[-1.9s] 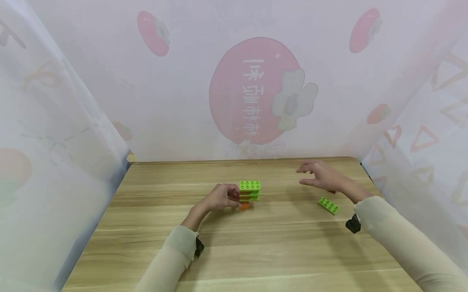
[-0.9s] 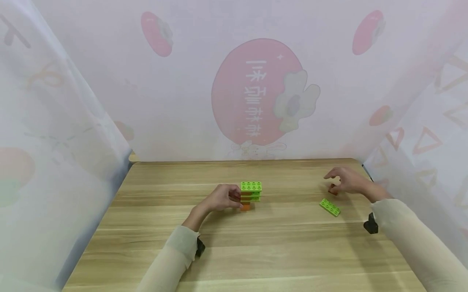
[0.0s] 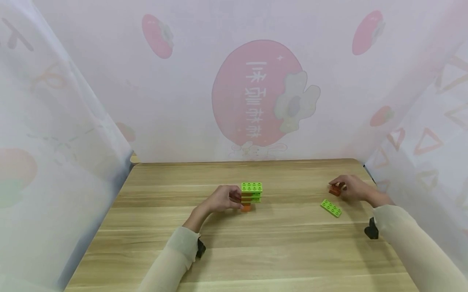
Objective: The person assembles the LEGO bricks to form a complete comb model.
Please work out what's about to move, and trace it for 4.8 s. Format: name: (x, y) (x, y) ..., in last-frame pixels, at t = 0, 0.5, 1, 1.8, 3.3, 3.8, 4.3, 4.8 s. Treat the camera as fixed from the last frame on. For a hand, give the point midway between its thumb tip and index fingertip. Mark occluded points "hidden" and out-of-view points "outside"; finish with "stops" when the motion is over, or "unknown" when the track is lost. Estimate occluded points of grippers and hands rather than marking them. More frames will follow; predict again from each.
dark orange square LEGO brick: (335, 190) (334, 191) (332, 192) (323, 186) (294, 178) (282, 178) (271, 179) (259, 180)
right hand: (325, 188) (323, 190) (322, 192) (313, 187) (283, 180) (272, 180) (261, 181) (249, 182)

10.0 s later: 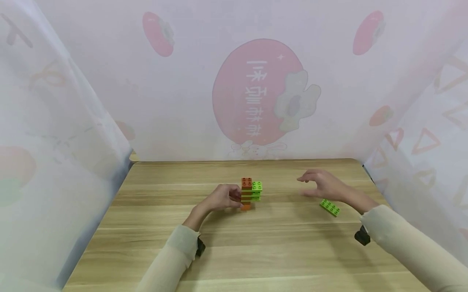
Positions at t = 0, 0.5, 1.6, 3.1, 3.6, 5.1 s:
lime green flat LEGO plate: (330, 208) (330, 208) (329, 207) (324, 201) (312, 197) (269, 181)
right hand: (289, 186) (302, 196) (314, 205) (309, 200) (298, 196) (258, 182)

